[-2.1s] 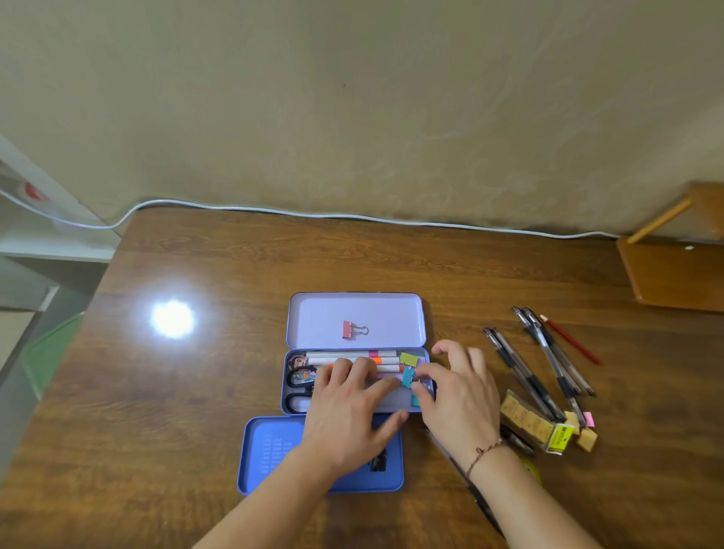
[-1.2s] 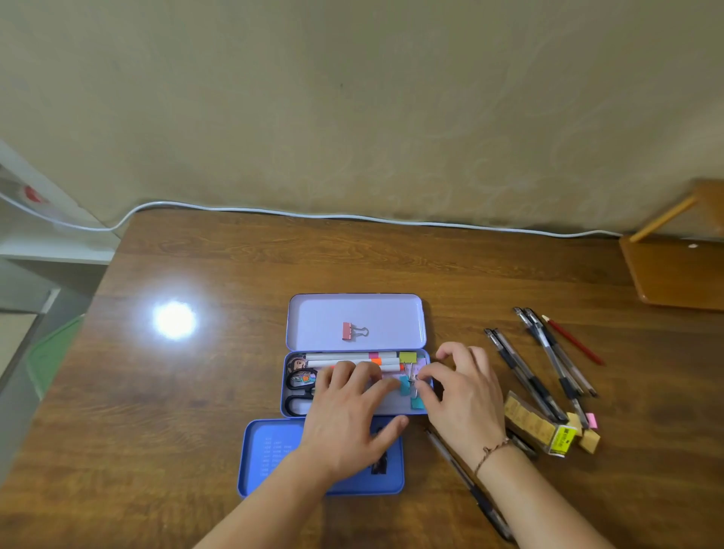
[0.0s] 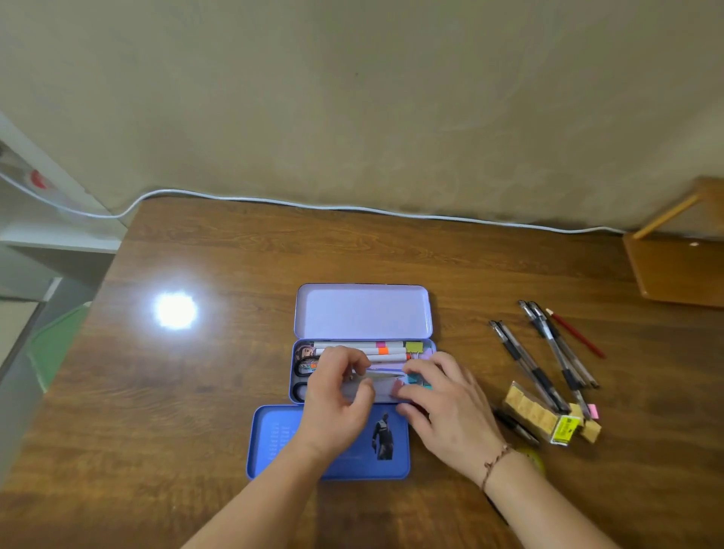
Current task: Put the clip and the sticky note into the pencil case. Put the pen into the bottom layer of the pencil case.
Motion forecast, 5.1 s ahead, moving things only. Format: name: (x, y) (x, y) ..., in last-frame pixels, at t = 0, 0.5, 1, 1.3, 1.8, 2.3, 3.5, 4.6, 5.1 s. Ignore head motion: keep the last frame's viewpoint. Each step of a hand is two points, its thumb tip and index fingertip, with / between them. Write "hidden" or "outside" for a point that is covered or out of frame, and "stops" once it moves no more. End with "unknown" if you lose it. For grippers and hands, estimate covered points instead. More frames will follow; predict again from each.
clear box of tan sticky notes with yellow label: (541, 414) (541, 414) (541, 415) (532, 408) (546, 417) (543, 416) (353, 386) (356, 384) hidden
blue pencil case tray: (329, 443) (329, 443) (329, 443) (329, 443) (329, 443) (329, 443) (329, 443) (339, 433) (368, 371)
left hand: (363, 377)/(366, 367) (398, 401)/(398, 392) (401, 387)/(396, 388) (510, 422)/(508, 410) (540, 400)/(524, 368) (535, 425)/(533, 421) (344, 382)/(345, 357) (254, 434)/(224, 443) (295, 365)/(278, 380)
right hand: (403, 404)/(400, 396) (421, 416)/(423, 393) (593, 426)/(576, 426) (549, 412)/(556, 423) (552, 424)/(555, 420) (542, 411)/(542, 398) (356, 392)/(365, 388) (416, 429)/(422, 438) (444, 368)/(442, 374)

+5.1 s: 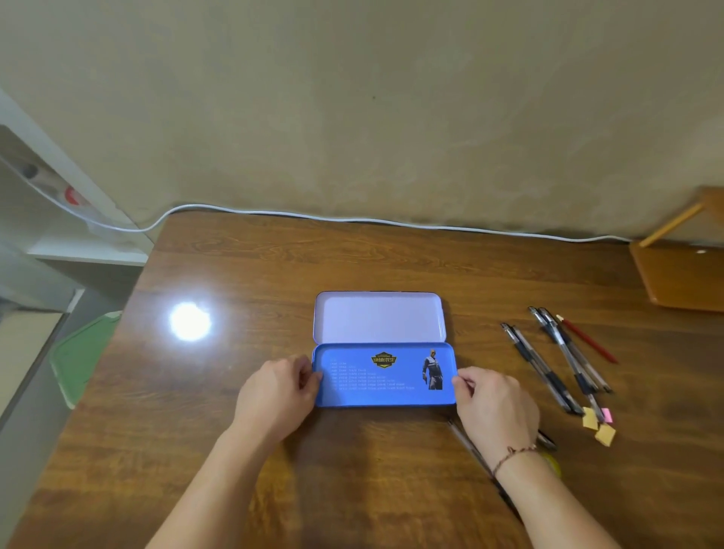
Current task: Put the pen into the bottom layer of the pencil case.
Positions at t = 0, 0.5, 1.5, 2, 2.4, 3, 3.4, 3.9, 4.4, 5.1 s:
black gel pen: (535, 367) (535, 367) (535, 367) (535, 367) (535, 367) (529, 360) (528, 360) (510, 347) (366, 351) (364, 352)
black gel pen: (547, 371) (547, 371) (547, 371) (547, 371) (547, 371) (547, 371) (547, 371) (547, 371) (547, 371) (498, 348)
left hand: (315, 369)/(299, 383) (389, 401)/(361, 333) (402, 405)/(383, 338) (402, 406)/(384, 339) (392, 424)/(383, 349) (403, 415)/(381, 342) (458, 413)/(462, 357) (444, 396)/(435, 338) (337, 364)/(338, 346) (333, 353)/(336, 347)
right hand: (458, 371)/(457, 378) (419, 376)/(436, 338) (447, 376)/(452, 367) (452, 361)/(456, 370) (459, 385)/(464, 384) (536, 379)/(542, 373) (537, 377)/(542, 373) (518, 357)/(518, 352) (375, 362)/(380, 345) (499, 357)/(499, 350)

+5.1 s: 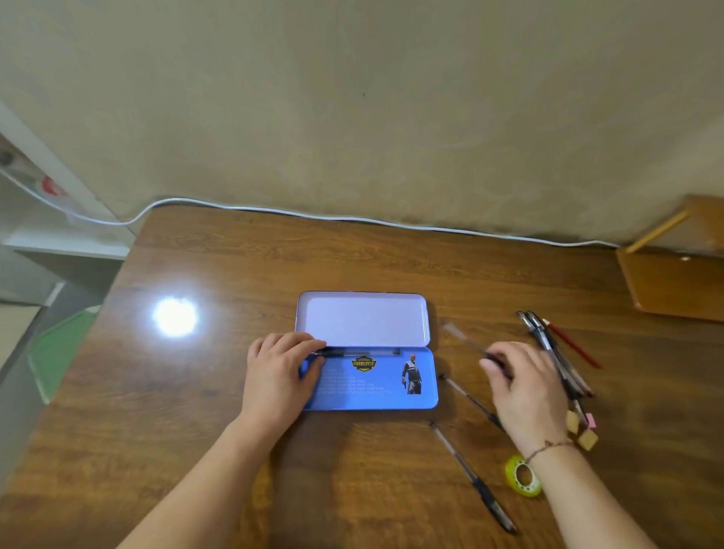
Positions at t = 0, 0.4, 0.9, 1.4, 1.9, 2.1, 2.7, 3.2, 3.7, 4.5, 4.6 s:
black gel pen: (484, 352) (355, 363) (350, 363) (353, 359) stops
black gel pen: (562, 375) (562, 375) (562, 375) (562, 375) (562, 375) (553, 363) (430, 357) (334, 366) (338, 367) (357, 369) (354, 370)
left hand: (318, 355)/(321, 349) (309, 360)/(313, 344) (303, 355)/(310, 344) (314, 361)/(314, 350) (311, 358)/(315, 349) (326, 364)/(321, 342) (334, 365)/(327, 348) (316, 365)/(324, 366) (323, 378)/(314, 346) (327, 371)/(324, 367) (323, 367)/(320, 364)
right hand: (485, 361)/(485, 354) (402, 368)/(383, 360) (391, 369)/(375, 360) (380, 364)/(380, 356) (411, 349)/(413, 337) (537, 355)/(550, 351) (428, 365)/(415, 348) (372, 368)/(383, 331) (360, 376)/(357, 369) (424, 345)/(422, 337) (516, 347)/(524, 338)

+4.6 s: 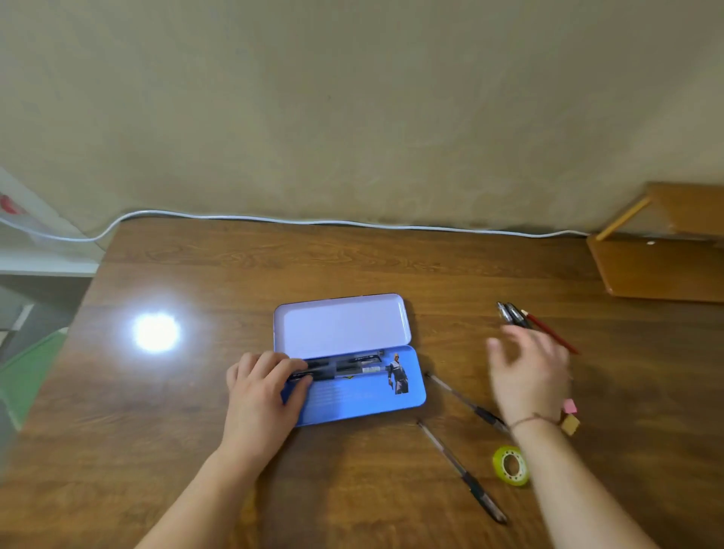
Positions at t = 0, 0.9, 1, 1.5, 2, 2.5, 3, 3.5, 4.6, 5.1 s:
black gel pen: (509, 319) (310, 379) (311, 375) (331, 382) (334, 381) (336, 394) (342, 391) (339, 380) stops
black gel pen: (471, 404) (471, 404) (471, 404) (471, 404) (471, 404) (480, 383) (437, 375) (363, 389) (335, 388) (335, 388)
black gel pen: (521, 319) (521, 319) (521, 319) (521, 319) (521, 319) (521, 319) (521, 319) (521, 319) (521, 319) (448, 348)
left hand: (305, 374)/(302, 371) (327, 369)/(346, 333) (323, 373)/(340, 332) (309, 387)/(304, 374) (313, 386)/(313, 379) (328, 383)/(329, 364) (349, 390)/(351, 384) (333, 374)/(328, 368) (304, 394)/(296, 390) (354, 376)/(354, 359)
right hand: (495, 339)/(502, 330) (345, 417)/(344, 373) (337, 422)/(327, 403) (380, 384)/(372, 377) (370, 379)/(376, 358) (484, 403)/(487, 394) (435, 392)/(428, 363) (368, 398)/(362, 388) (488, 345)/(492, 333) (466, 361)/(464, 360)

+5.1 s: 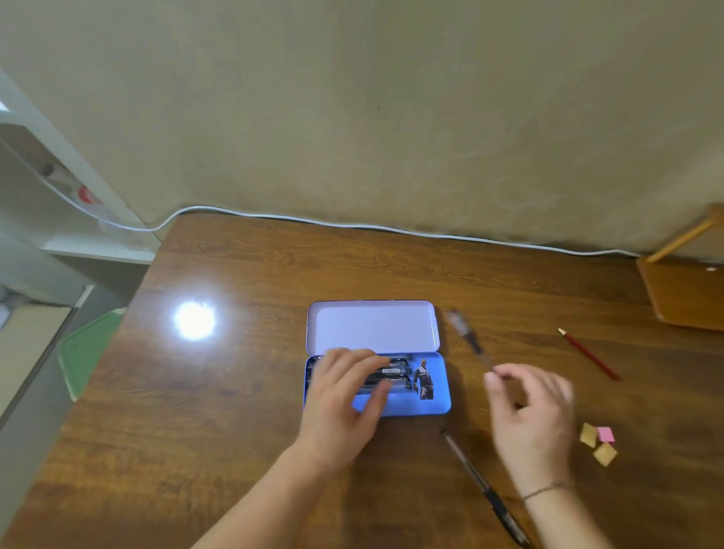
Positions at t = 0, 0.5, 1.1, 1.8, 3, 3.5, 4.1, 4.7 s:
black gel pen: (483, 357) (388, 412) (363, 393) stops
black gel pen: (485, 488) (485, 488) (485, 488) (485, 488) (485, 488) (485, 485) (433, 407) (370, 405)
red pencil: (589, 354) (589, 354) (589, 354) (593, 355) (363, 411) (370, 411) stops
left hand: (384, 377)/(385, 360) (393, 411)/(396, 394) (347, 394)/(345, 393) (356, 393)/(353, 360) (346, 389)/(344, 350) (348, 394)/(343, 353) (399, 444)/(403, 412) (337, 405)/(334, 400)
right hand: (499, 374)/(496, 374) (423, 423)/(422, 399) (393, 392)/(399, 393) (603, 382)/(618, 363) (379, 400)/(407, 363) (465, 478)/(482, 465) (424, 415)/(419, 413) (406, 402)/(408, 400)

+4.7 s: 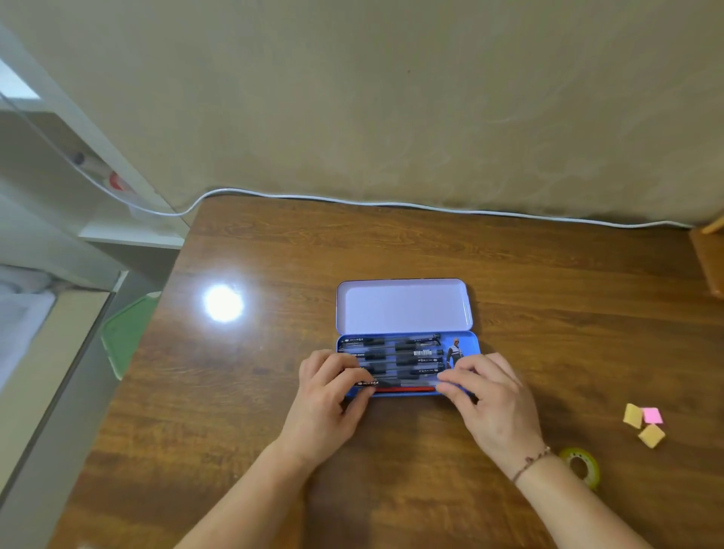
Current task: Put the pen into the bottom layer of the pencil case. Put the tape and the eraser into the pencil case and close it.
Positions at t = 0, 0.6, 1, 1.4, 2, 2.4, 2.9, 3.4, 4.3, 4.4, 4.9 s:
black gel pen: (403, 384) (395, 384) hidden hidden hidden hidden (425, 406) stops
yellow-green tape roll: (579, 469) (579, 469) (576, 468) (505, 380) (462, 347) (503, 377) stops
tan eraser: (632, 415) (632, 415) (632, 415) (632, 415) (632, 415) (635, 416) (561, 416) (506, 407) (498, 402) stops
tan eraser: (652, 436) (652, 436) (652, 436) (652, 436) (652, 436) (652, 436) (652, 436) (652, 436) (622, 426) (548, 425) (515, 413)
left hand: (370, 383)/(367, 379) (357, 386)/(357, 381) (459, 389)/(457, 343) (447, 396)/(452, 356) (442, 401)/(427, 325) (468, 423)/(459, 338) (436, 433)/(421, 349) (412, 420)/(381, 346) stops
right hand: (441, 381)/(441, 378) (427, 381)/(430, 385) (540, 488)/(572, 451) (489, 399)/(504, 348) (464, 366)/(474, 331) (620, 426)/(631, 411) (565, 422)/(563, 406) (517, 421)/(512, 411) (635, 434)/(621, 418) (567, 421)/(552, 407) (515, 399)/(503, 386)

